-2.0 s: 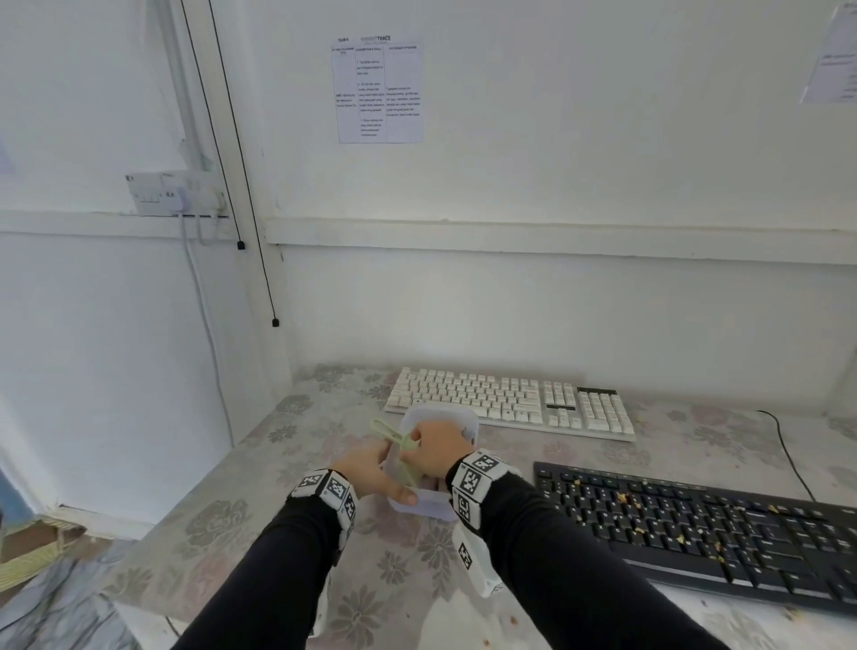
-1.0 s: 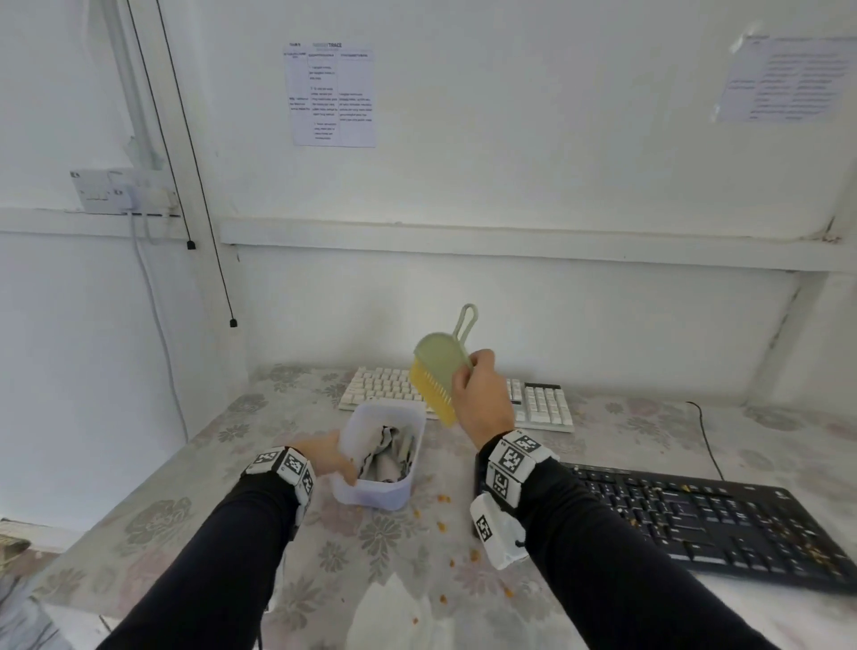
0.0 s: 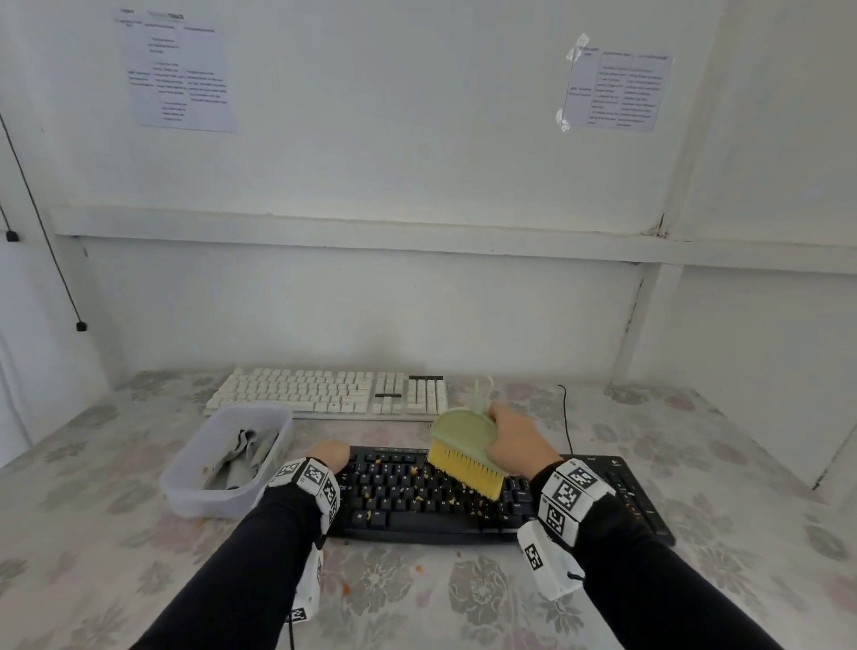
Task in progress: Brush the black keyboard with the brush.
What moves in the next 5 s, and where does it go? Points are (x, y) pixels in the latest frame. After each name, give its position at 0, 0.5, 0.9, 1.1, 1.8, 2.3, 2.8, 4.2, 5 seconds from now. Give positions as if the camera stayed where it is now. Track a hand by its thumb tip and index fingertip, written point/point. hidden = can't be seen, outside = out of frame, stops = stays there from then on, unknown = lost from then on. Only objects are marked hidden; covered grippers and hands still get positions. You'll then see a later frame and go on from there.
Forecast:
green brush with yellow bristles: (465, 444) (446, 404) (409, 418) (438, 410) (429, 400) (484, 410) (438, 409) (476, 420) (459, 425)
left hand: (340, 448)/(336, 451) (347, 431)/(347, 442) (346, 424)/(361, 437) (345, 422)/(364, 431) (346, 427)/(364, 437) (349, 416)/(362, 431) (346, 417)/(353, 430) (345, 418)/(358, 428) (344, 423)/(366, 432)
right hand: (488, 443)/(481, 424) (462, 396)/(460, 378) (425, 406)/(419, 387) (455, 400)/(446, 381) (448, 393)/(440, 375) (507, 402)/(501, 392) (460, 402)/(451, 390) (499, 412)/(491, 401) (481, 414)/(465, 394)

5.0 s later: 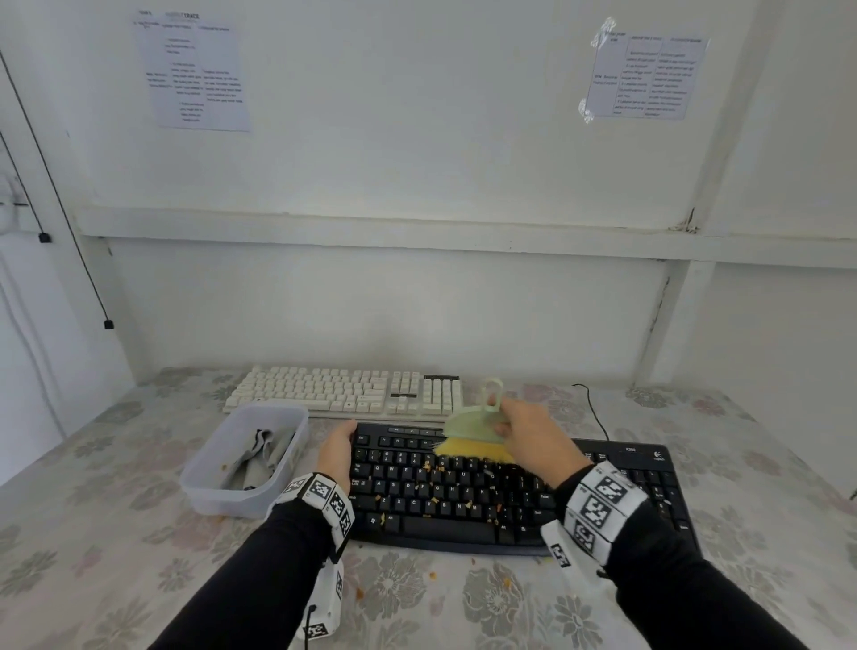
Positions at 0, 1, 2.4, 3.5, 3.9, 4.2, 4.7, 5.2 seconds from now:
green brush with yellow bristles: (474, 430) (398, 428) (537, 445) (576, 444) (540, 458) (623, 464) (602, 462) (666, 442)
right hand: (497, 421)/(481, 399) (420, 420)/(411, 407) (557, 439)/(552, 428) (599, 440)/(593, 434) (567, 450)/(554, 442) (656, 461)/(640, 446) (633, 459)/(623, 450) (692, 447)/(685, 438)

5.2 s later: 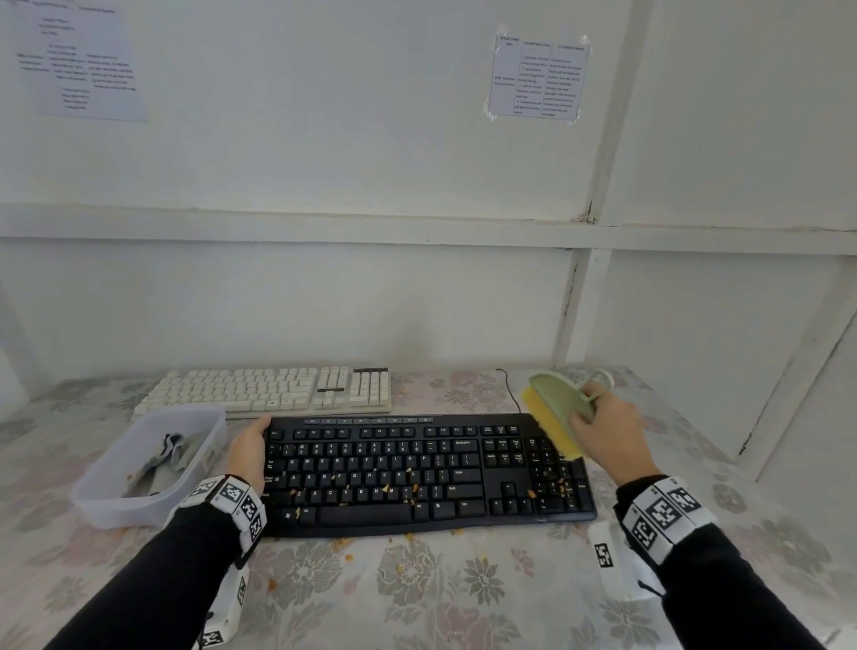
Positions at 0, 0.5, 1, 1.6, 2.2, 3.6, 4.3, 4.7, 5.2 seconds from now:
green brush with yellow bristles: (558, 409) (572, 454) (556, 460) (550, 457) (578, 464) (573, 421) (437, 443) (427, 441) (417, 460)
right hand: (579, 410)/(575, 403) (574, 450)/(590, 459) (562, 451)/(573, 453) (557, 448)/(570, 459) (584, 457)/(600, 470) (581, 429)/(586, 426) (439, 431)/(445, 441) (431, 432)/(435, 440) (419, 448)/(421, 451)

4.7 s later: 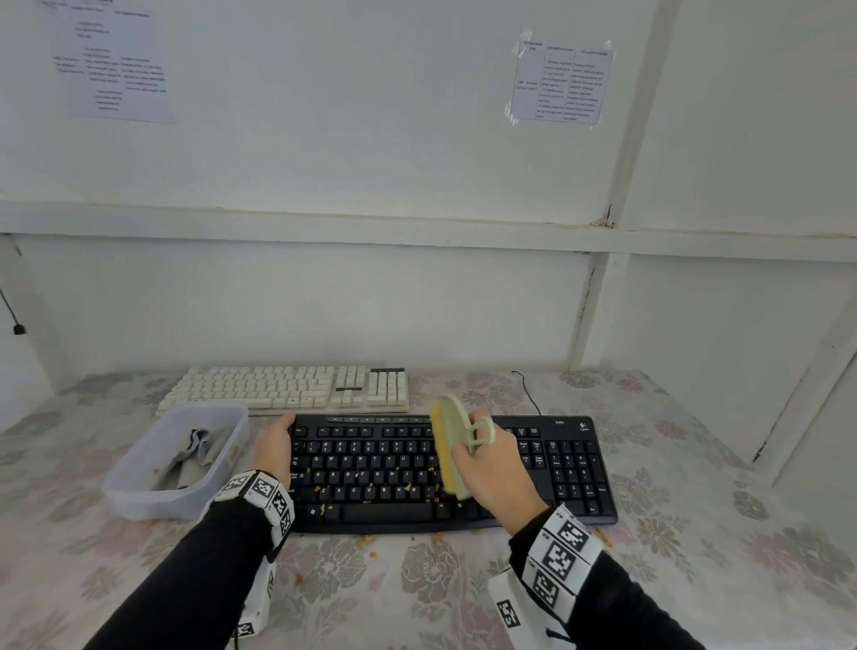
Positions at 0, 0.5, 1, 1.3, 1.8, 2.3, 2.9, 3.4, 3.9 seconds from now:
green brush with yellow bristles: (453, 441) (442, 460) (444, 468) (405, 430) (401, 416) (385, 427) (364, 425) (368, 411) (378, 411)
right hand: (456, 433)/(461, 440) (443, 448)/(447, 451) (446, 454)/(451, 457) (411, 431)/(415, 435) (406, 418)/(405, 421) (393, 427)/(388, 426) (371, 425)/(366, 422) (373, 416)/(373, 416) (385, 413)/(380, 405)

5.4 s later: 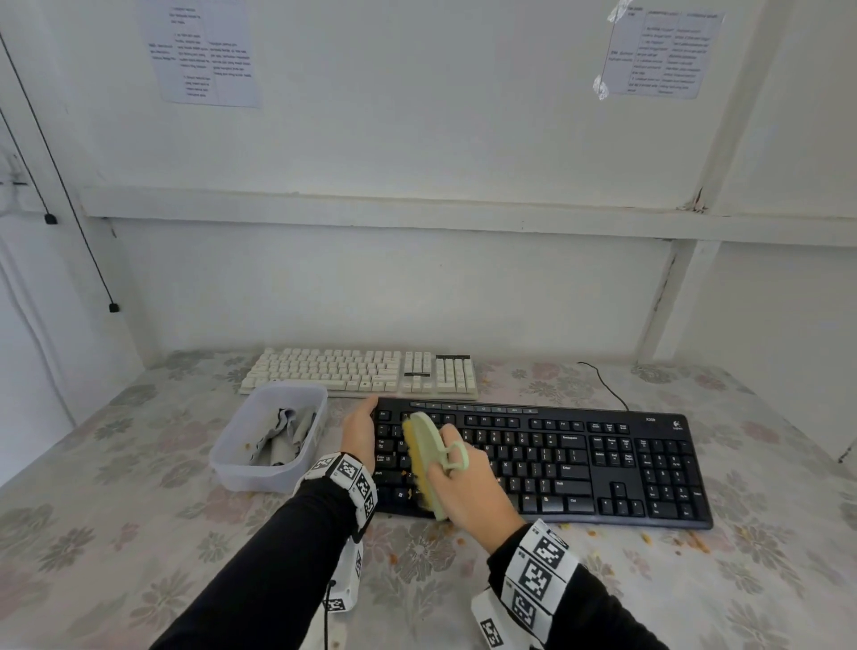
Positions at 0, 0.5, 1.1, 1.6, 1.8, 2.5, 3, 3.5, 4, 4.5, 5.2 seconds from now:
green brush with yellow bristles: (427, 458) (412, 453) (405, 462) (403, 462) (407, 419) (413, 466) (428, 462) (427, 450) (409, 450) (416, 455) (433, 467)
right hand: (431, 455)/(437, 460) (418, 449)/(416, 451) (407, 447)/(407, 452) (405, 441)/(407, 446) (407, 418)/(405, 414) (419, 465)/(422, 467) (432, 461)/(434, 462) (431, 453)/(432, 456) (415, 457)/(424, 464) (418, 461)/(413, 460) (440, 461)/(433, 467)

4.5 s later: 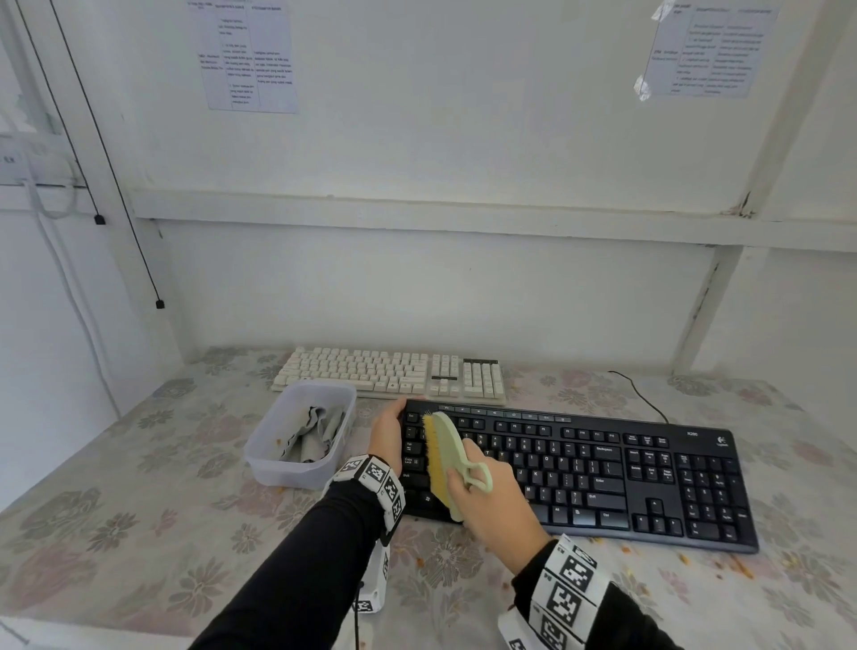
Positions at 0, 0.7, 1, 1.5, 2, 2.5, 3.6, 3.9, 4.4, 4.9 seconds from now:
green brush with yellow bristles: (446, 460) (463, 472) (448, 439) (436, 435) (426, 433) (450, 444) (468, 450) (448, 494) (439, 489) (467, 481)
right hand: (449, 466)/(443, 464) (470, 467)/(463, 472) (449, 439)/(442, 432) (437, 434)/(428, 426) (425, 433)/(420, 430) (455, 435)/(455, 455) (476, 462)/(457, 442) (471, 491)/(432, 479) (455, 492)/(424, 479) (475, 486)/(450, 470)

